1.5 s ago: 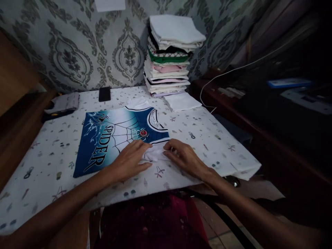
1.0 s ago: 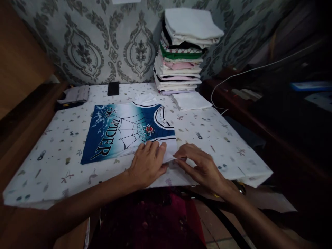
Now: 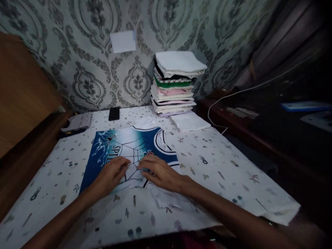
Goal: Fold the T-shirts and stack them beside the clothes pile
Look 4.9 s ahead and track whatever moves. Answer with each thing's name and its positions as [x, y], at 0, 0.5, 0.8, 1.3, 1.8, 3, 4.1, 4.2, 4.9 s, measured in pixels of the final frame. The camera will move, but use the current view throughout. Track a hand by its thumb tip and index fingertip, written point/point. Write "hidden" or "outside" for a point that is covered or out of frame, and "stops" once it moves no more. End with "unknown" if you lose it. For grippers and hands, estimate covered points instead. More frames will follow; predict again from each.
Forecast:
blue and white spider-print T-shirt: [131, 154] [131, 154] [131, 154] [132, 156] [133, 150] [132, 157] [133, 160] stops
left hand: [128, 166]/[132, 165] [115, 142]/[114, 135] [115, 139]/[114, 132] [110, 131]/[109, 130] [104, 133]/[104, 134] [94, 138]/[98, 137] [133, 143]/[138, 140] [137, 141]/[142, 141] [139, 137]/[145, 137]
right hand: [140, 172]/[136, 169] [153, 138]/[154, 134] [151, 133]/[150, 134] [146, 116]/[149, 115] [151, 112]/[157, 110] [158, 124]/[157, 122] [158, 141]/[156, 142] [158, 140]/[156, 142] [156, 142]/[154, 144]

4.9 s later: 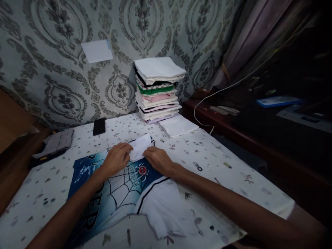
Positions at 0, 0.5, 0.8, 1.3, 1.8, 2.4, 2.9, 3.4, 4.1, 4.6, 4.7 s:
blue and white spider-print T-shirt: [123, 183] [124, 183] [124, 179] [120, 180] [119, 180] [120, 180] [120, 180] [120, 180] [118, 173] stops
left hand: [126, 154]/[133, 152] [124, 147]/[127, 146] [120, 148]/[120, 143] [82, 160]/[88, 157] [78, 164]/[86, 157] [95, 167]/[87, 156] [91, 166]/[83, 157] outside/[79, 220] [70, 201]/[70, 202] [77, 194]/[75, 189] [93, 182]/[92, 177]
right hand: [146, 156]/[144, 158] [143, 155]/[142, 156] [141, 149]/[141, 151] [132, 149]/[129, 140] [128, 149]/[126, 139] [119, 156]/[117, 145] [146, 143]/[144, 134] [194, 223]/[175, 213] [158, 157]/[162, 161] [159, 164]/[156, 156] [168, 161]/[164, 156]

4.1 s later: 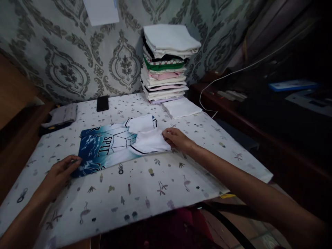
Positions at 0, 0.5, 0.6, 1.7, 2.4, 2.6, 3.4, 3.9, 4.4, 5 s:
left hand: [82, 158]/[81, 160] [87, 154]/[85, 152] [101, 146]/[100, 143] [148, 134]/[143, 137] [135, 141]/[133, 141] [139, 150]/[138, 146] [116, 156]/[114, 153] [86, 159]/[87, 157] [118, 160]/[118, 145] [96, 163]/[94, 148]
right hand: [161, 131]/[163, 135] [161, 136]/[159, 130] [170, 134]/[166, 131] [173, 149]/[173, 152] [150, 142]/[144, 140] [139, 144]/[136, 138] [135, 156]/[134, 138] [135, 156]/[135, 138] [133, 148]/[133, 132] [133, 148]/[133, 132]

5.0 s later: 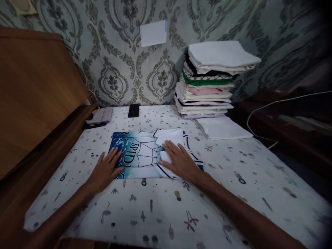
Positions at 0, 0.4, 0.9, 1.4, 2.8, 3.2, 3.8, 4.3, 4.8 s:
blue and white spider-print T-shirt: [150, 154] [150, 154] [150, 154] [150, 154] [150, 153] [136, 151] [134, 153] stops
left hand: [122, 167]/[122, 151] [131, 147]/[128, 133] [139, 137]/[137, 130] [170, 127]/[173, 127] [174, 126]/[176, 124] [143, 127]/[144, 124] [137, 128]/[137, 128] [139, 129]/[141, 128] [155, 141]/[156, 131]
right hand: [160, 162]/[161, 145] [163, 150]/[167, 137] [180, 147]/[178, 139] [206, 163]/[204, 158] [195, 162]/[198, 165] [152, 167]/[148, 167] [141, 173]/[138, 174] [134, 177]/[133, 176] [131, 183]/[132, 163]

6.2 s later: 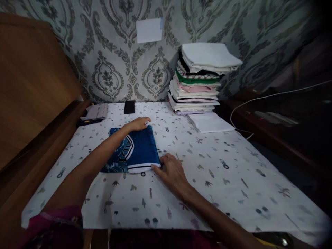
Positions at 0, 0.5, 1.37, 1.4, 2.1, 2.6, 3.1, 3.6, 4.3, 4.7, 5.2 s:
blue and white spider-print T-shirt: [131, 149] [130, 148] [131, 148] [131, 148] [132, 146] [113, 137] [110, 143] [110, 145] [111, 142] [112, 143] [109, 147]
left hand: [145, 128]/[150, 123] [146, 128]/[148, 127] [137, 124]/[140, 123] [137, 124]/[141, 122] [145, 125]/[148, 123] [114, 119]/[114, 115] [106, 126]/[106, 124] [114, 124]/[116, 126] [125, 123]/[120, 127] [127, 124]/[127, 125] [113, 116]/[116, 116]
right hand: [153, 163]/[160, 167] [149, 156]/[153, 158] [154, 161]/[154, 149] [154, 161]/[154, 149] [151, 159]/[156, 161] [107, 158]/[108, 158] [95, 163]/[94, 163] [95, 173]/[91, 164] [96, 172]/[93, 164] [96, 171]/[95, 163] [110, 144]/[106, 144]

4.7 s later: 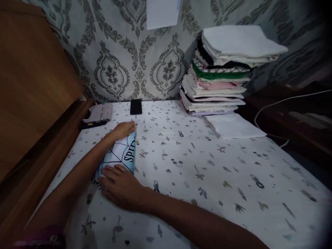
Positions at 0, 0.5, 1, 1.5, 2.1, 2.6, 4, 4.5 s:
blue and white spider-print T-shirt: [119, 154] [114, 159] [117, 157] [115, 159] stops
left hand: [134, 128]/[134, 129] [118, 120]/[121, 120] [113, 185]/[120, 184] [116, 191]/[117, 188] [122, 196]/[121, 172] [93, 177]/[90, 187] [97, 190]/[97, 176] [115, 188]/[118, 186]
right hand: [101, 192]/[99, 180] [116, 157]/[112, 156] [126, 136]/[124, 131] [126, 135]/[124, 131] [111, 137]/[108, 131] [112, 137]/[109, 130] [112, 136]/[110, 129] [113, 135]/[112, 129]

